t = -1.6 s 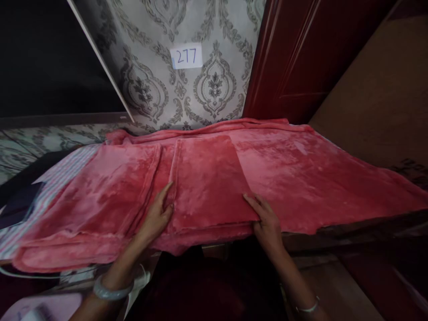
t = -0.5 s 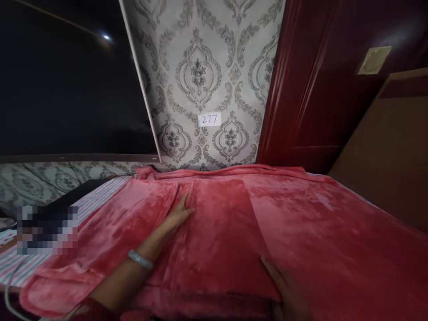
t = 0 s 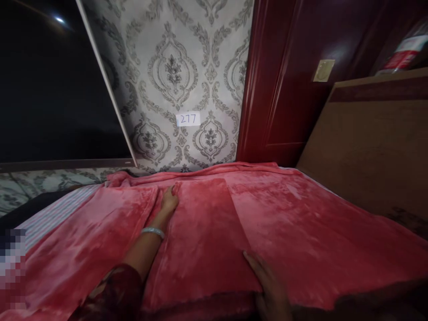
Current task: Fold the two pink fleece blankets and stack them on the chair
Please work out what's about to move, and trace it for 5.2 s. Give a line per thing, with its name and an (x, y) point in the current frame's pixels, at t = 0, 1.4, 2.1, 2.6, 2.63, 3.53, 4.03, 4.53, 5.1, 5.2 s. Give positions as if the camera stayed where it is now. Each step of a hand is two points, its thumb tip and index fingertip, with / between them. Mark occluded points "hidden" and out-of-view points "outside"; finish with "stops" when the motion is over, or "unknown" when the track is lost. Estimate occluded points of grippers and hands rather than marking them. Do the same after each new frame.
pink fleece blanket: (167, 239) (188, 228) (217, 229) (214, 231) (208, 232) (199, 228) (201, 227) (198, 223) (201, 224) (202, 226)

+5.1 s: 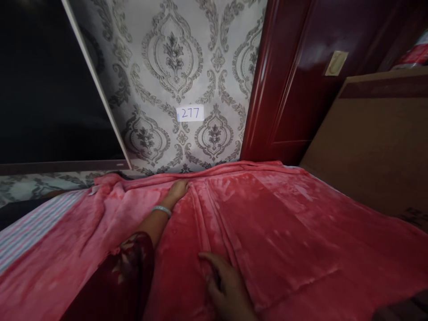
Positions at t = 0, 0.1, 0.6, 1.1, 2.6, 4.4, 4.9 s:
pink fleece blanket: (211, 234) (212, 235) (213, 231) (205, 235) (206, 228) (246, 224) (248, 227)
left hand: (192, 186)/(189, 184) (192, 186)/(190, 183) (193, 187)/(191, 182) (162, 198)/(162, 188) (145, 184)/(140, 173) unknown
right hand: (211, 281)/(198, 256) (208, 283)/(199, 255) (213, 297)/(197, 265) (179, 318)/(168, 269) (207, 264)/(195, 224) (308, 243)/(308, 227) (309, 248)/(312, 232)

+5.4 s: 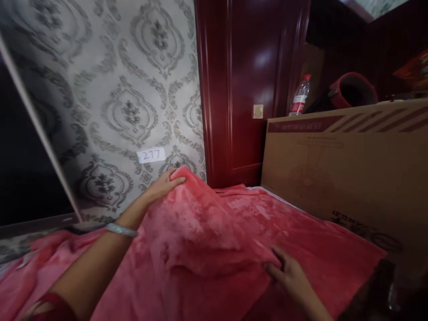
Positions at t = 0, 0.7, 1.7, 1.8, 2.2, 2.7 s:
pink fleece blanket: (194, 241) (142, 256) (164, 289) (167, 289) (165, 291) (165, 291)
left hand: (187, 179)/(182, 178) (19, 213)/(24, 216) outside/(99, 292) (129, 290)/(132, 258) (153, 245)/(150, 235) (155, 248)/(150, 239)

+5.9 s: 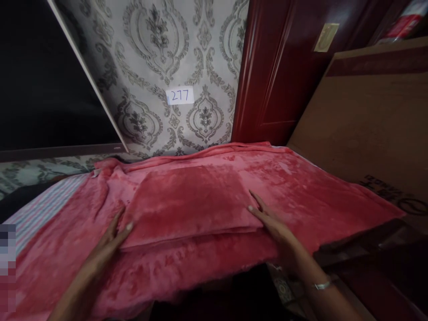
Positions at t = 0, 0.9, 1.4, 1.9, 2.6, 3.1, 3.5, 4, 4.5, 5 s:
pink fleece blanket: (189, 203) (181, 176) (198, 218) (197, 217) (196, 218) (196, 199) (189, 180) (195, 206) stops
left hand: (134, 222)/(124, 210) (93, 178)/(93, 168) unknown
right hand: (249, 205)/(249, 190) (268, 167)/(264, 155) (231, 166)/(232, 174) (226, 170)/(228, 173) (232, 171)/(231, 176) (237, 152)/(235, 145) (261, 189)/(252, 182) (257, 213)/(249, 209) (208, 171)/(211, 165) (209, 173)/(212, 171)

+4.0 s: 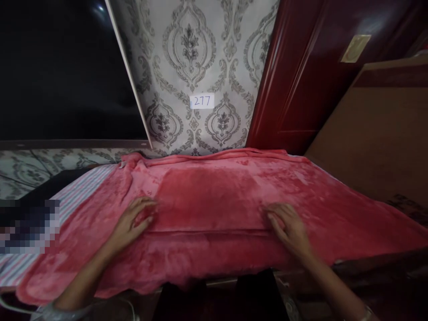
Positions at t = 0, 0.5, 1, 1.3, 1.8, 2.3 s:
left hand: (153, 216)/(158, 207) (199, 173)/(195, 167) (196, 176)/(193, 171) (190, 175)/(188, 170) (206, 211)/(206, 194) (210, 240)/(221, 217)
right hand: (269, 215)/(261, 211) (222, 171)/(225, 167) (223, 174)/(225, 172) (226, 173)/(227, 169) (215, 207)/(211, 193) (209, 191)/(203, 181)

